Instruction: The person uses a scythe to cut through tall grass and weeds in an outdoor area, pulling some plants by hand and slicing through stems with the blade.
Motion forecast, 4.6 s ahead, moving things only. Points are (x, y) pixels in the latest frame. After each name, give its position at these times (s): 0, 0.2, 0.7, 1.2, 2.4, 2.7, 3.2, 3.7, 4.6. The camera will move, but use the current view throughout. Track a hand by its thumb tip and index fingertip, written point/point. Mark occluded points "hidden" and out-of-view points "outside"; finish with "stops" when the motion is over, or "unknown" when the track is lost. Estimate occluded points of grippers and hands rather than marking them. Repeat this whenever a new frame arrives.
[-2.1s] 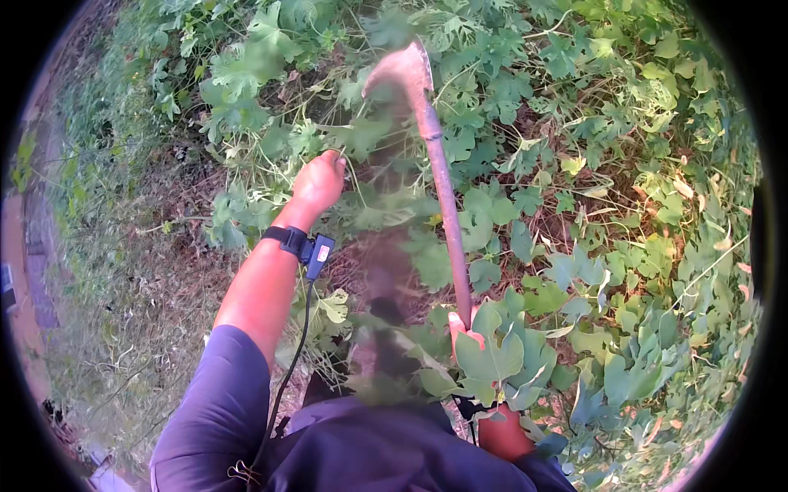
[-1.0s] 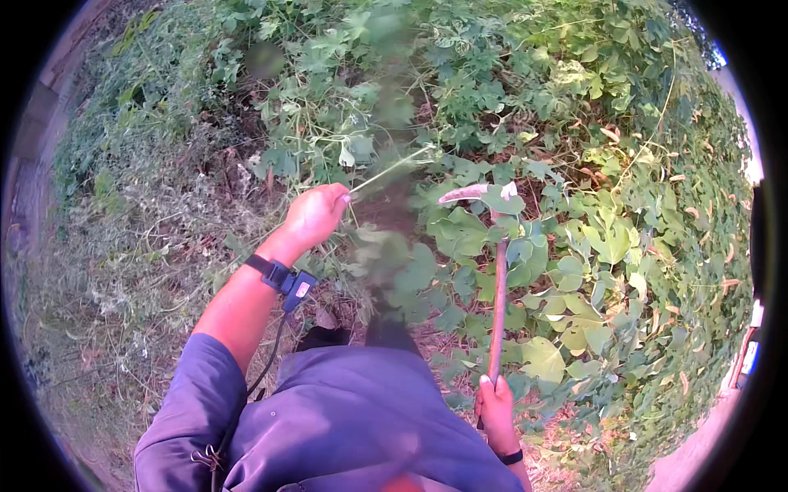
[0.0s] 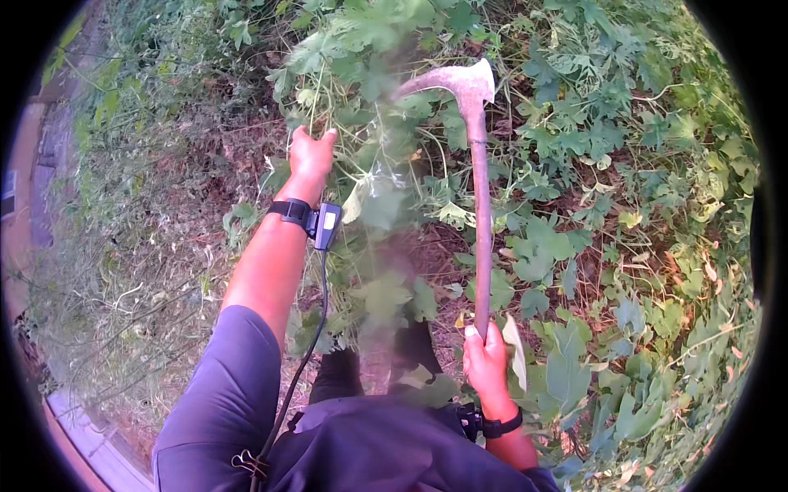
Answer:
long-handled sickle: (480, 178) (483, 183) (474, 136) (360, 97) (282, 123) (355, 138) (474, 378) (475, 373) (503, 351)
bunch of leafy green vines: (323, 111) (340, 123) (327, 145) (305, 161) (307, 285) (311, 289) (317, 325) (302, 302) (389, 242)
left hand: (330, 131)/(302, 128) (365, 157)/(311, 137) (324, 177)/(314, 167) (280, 179)/(277, 168) (282, 330)/(286, 320) (282, 337)/(286, 322) (271, 346)/(278, 339) (261, 314)/(265, 292) (359, 236)/(358, 220)
right hand: (469, 329)/(471, 339) (478, 334)/(481, 342) (481, 284)/(488, 291) (439, 179)/(452, 176) (388, 198)/(412, 192) (461, 230)/(483, 224) (463, 491)/(472, 490) (455, 481)/(460, 484) (496, 481)/(504, 484)

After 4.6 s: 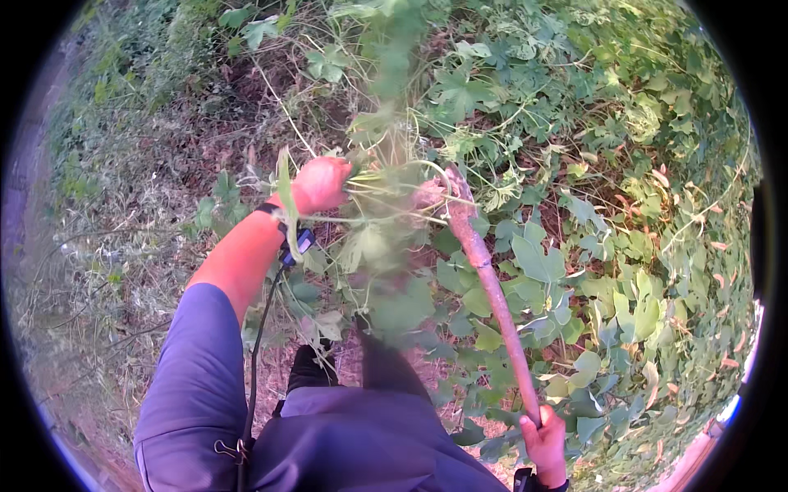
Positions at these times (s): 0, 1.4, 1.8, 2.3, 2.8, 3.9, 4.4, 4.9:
long-handled sickle: (491, 283) (427, 208) (425, 211) (425, 200) (486, 152) (450, 236) (478, 301) (427, 149)
bunch of leafy green vines: (369, 197) (306, 178) (304, 171) (298, 167) (303, 178) (350, 251) (346, 266) (372, 277)
left hand: (343, 192)/(341, 178) (278, 187)/(269, 177) (267, 181)/(261, 168) (274, 179)/(269, 167) (275, 200)/(269, 189) (319, 272)/(310, 256) (323, 291)/(318, 279) (339, 300)/(340, 295)
right hand: (523, 421)/(532, 423) (460, 364)/(467, 368) (449, 358)/(456, 362) (471, 342)/(480, 347) (448, 302)/(451, 307) (494, 370)/(503, 369) (490, 443)/(496, 446) (502, 260)/(512, 260)

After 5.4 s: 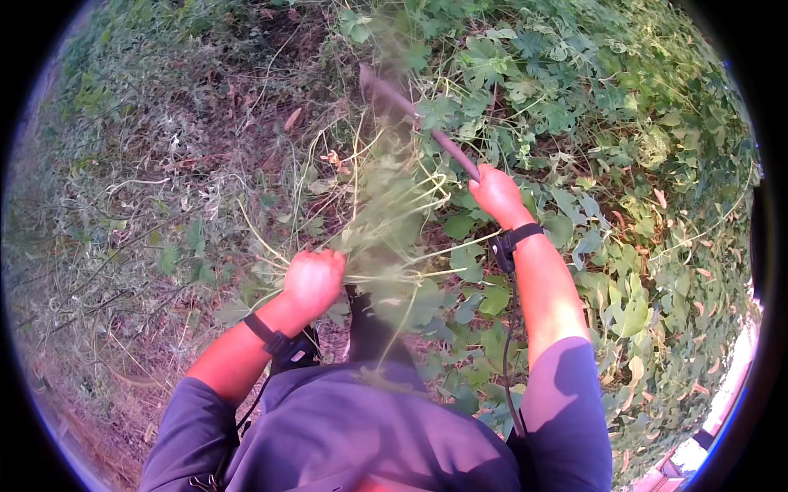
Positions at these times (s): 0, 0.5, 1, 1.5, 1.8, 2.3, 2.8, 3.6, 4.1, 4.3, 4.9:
long-handled sickle: (422, 123) (459, 204) (443, 232) (456, 128) (429, 129) (431, 153) (435, 161) (477, 231) (408, 361) (410, 363) (400, 413)
bunch of leafy green vines: (376, 234) (339, 251) (319, 248) (300, 162) (331, 215) (374, 129) (382, 151) (342, 225) (279, 325) (295, 342) (297, 375)
left hand: (330, 277)/(331, 268) (288, 287)/(285, 275) (271, 284)/(265, 268) (258, 210)/(257, 199) (284, 259)/(290, 242) (388, 168)/(378, 176) (385, 189)/(380, 196) (306, 264)/(308, 245) (240, 353)/(243, 341) (275, 371)/(274, 359) (281, 394)/(279, 373)
right hand: (475, 184)/(482, 180) (477, 320)/(486, 317) (446, 356)/(458, 356) (403, 198)/(408, 196) (367, 183)/(354, 184) (362, 236)/(351, 236) (395, 259)/(397, 248) (447, 333)/(456, 324) (369, 416)/(377, 409) (370, 411)/(375, 401) (370, 442)/(371, 440)

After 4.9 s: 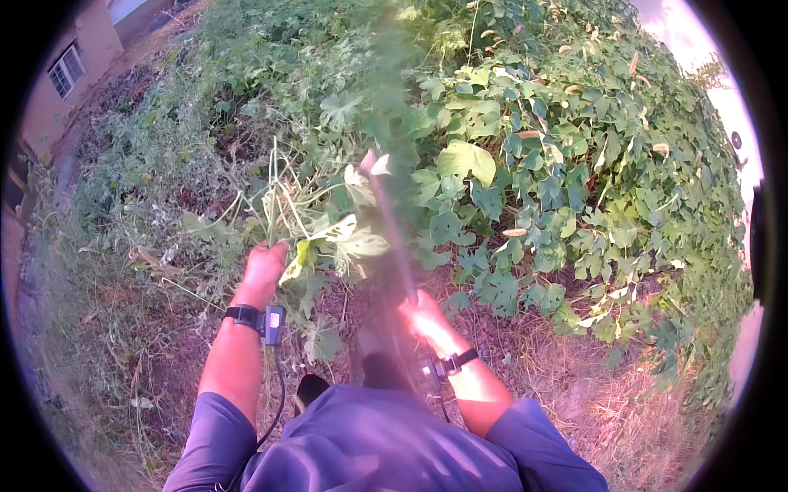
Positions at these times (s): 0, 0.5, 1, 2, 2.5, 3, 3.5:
long-handled sickle: (390, 228) (424, 337) (332, 191) (395, 320) (363, 239) (421, 323) (348, 478)
bunch of leafy green vines: (293, 221) (294, 256) (290, 299) (274, 381) (288, 397) (284, 414) outside
left hand: (285, 246)/(285, 245) (284, 286)/(278, 283) (289, 339)/(283, 335) (261, 437)/(257, 434) (285, 457)/(283, 454) (277, 465)/(272, 462) outside
right hand: (402, 305)/(405, 306) (431, 432)/(436, 429) (380, 242)/(384, 238) (445, 397)/(446, 390) (414, 273)/(416, 265) (467, 383)/(470, 377) outside

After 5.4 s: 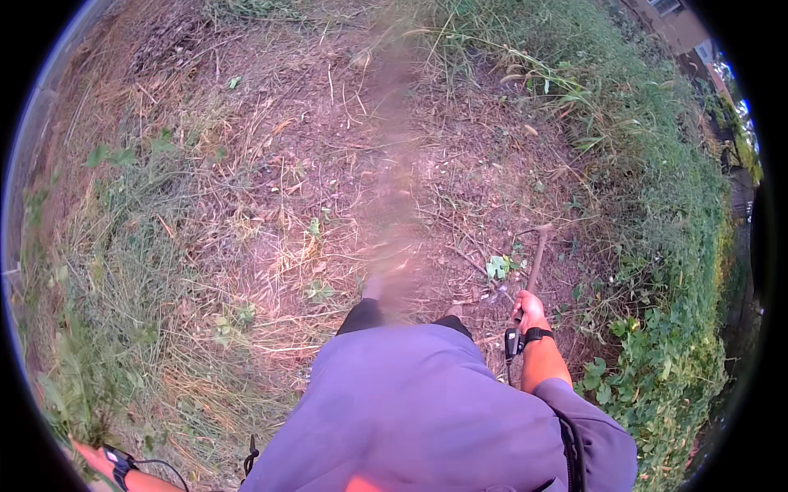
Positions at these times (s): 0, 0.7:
long-handled sickle: (537, 261) (528, 290)
bunch of leafy green vines: (86, 375) (217, 347)
left hand: (91, 441)/(97, 444) (305, 360)/(305, 359)
right hand: (518, 294)/(520, 297) (526, 332)/(529, 336)

